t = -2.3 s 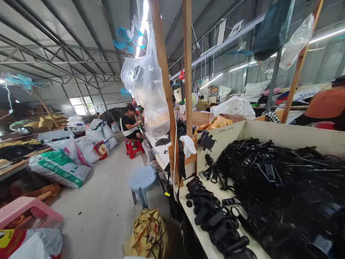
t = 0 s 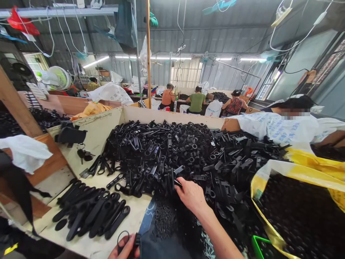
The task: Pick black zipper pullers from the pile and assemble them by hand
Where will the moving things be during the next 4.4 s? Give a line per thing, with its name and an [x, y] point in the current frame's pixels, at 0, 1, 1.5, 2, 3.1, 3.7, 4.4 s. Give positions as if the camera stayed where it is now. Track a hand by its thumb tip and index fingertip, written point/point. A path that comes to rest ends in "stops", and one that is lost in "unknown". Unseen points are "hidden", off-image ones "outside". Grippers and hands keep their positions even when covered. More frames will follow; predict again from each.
black plastic puller with ring end: hidden hidden hidden [130, 249] outside outside outside
thin metal hand tool: [178, 183] [183, 167] hidden hidden hidden outside outside
right hand: [178, 185]/[177, 183] [188, 170]/[180, 167] [187, 170]/[177, 168] [188, 170]/[179, 164] [185, 256]/[179, 252] outside outside

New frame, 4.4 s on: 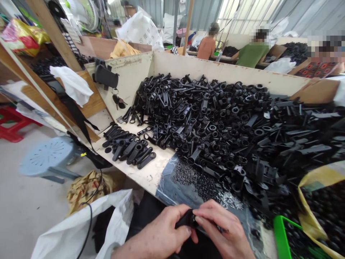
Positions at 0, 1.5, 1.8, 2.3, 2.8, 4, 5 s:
black plastic puller with ring end: [185, 221] [190, 256] outside outside [189, 255] [175, 220] [195, 198]
small black plastic ring insert: [192, 219] [193, 252] outside outside [194, 253] [179, 214] [198, 197]
thin metal hand tool: [220, 229] hidden hidden hidden outside [197, 222] [230, 220]
left hand: [186, 232]/[199, 230] outside outside outside outside [186, 232]/[188, 215] [189, 198]/[194, 199]
right hand: [198, 216]/[192, 214] outside outside outside [199, 256]/[197, 236] [183, 218]/[175, 206] [219, 208]/[214, 211]

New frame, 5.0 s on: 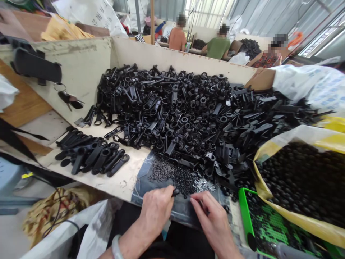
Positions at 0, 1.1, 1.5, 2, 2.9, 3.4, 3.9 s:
black plastic puller with ring end: [174, 194] [159, 196] [157, 200] [157, 203] [161, 210] stops
small black plastic ring insert: [176, 191] [163, 190] [160, 194] [160, 194] [164, 197] [167, 198] [167, 199]
thin metal hand tool: [204, 207] [193, 205] [192, 209] [194, 214] [185, 218] [182, 215] hidden
left hand: [167, 195]/[172, 194] [175, 195]/[171, 201] [172, 197]/[169, 205] [173, 199]/[167, 206] [166, 224]/[167, 212] [163, 224]/[168, 215] [159, 226]/[167, 214]
right hand: [194, 198]/[190, 202] [178, 198]/[174, 201] [175, 202]/[173, 205] [176, 205]/[172, 208] [171, 210]/[168, 208] [170, 209]/[169, 218] [170, 209]/[167, 222]

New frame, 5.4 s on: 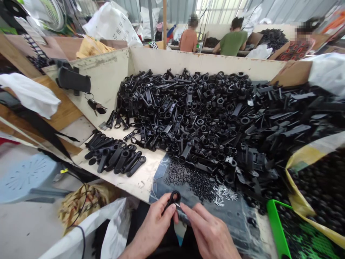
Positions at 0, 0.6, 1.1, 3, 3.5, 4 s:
black plastic puller with ring end: hidden [171, 204] [172, 203] hidden hidden [166, 192]
small black plastic ring insert: hidden [176, 198] [175, 197] hidden hidden [166, 177]
thin metal hand tool: [181, 209] [181, 210] [180, 209] hidden [224, 139] hidden
right hand: [196, 218]/[178, 205] [192, 217]/[177, 208] [192, 221]/[177, 210] [254, 150]/[243, 139] [227, 143]/[220, 144] [242, 150]/[237, 138]

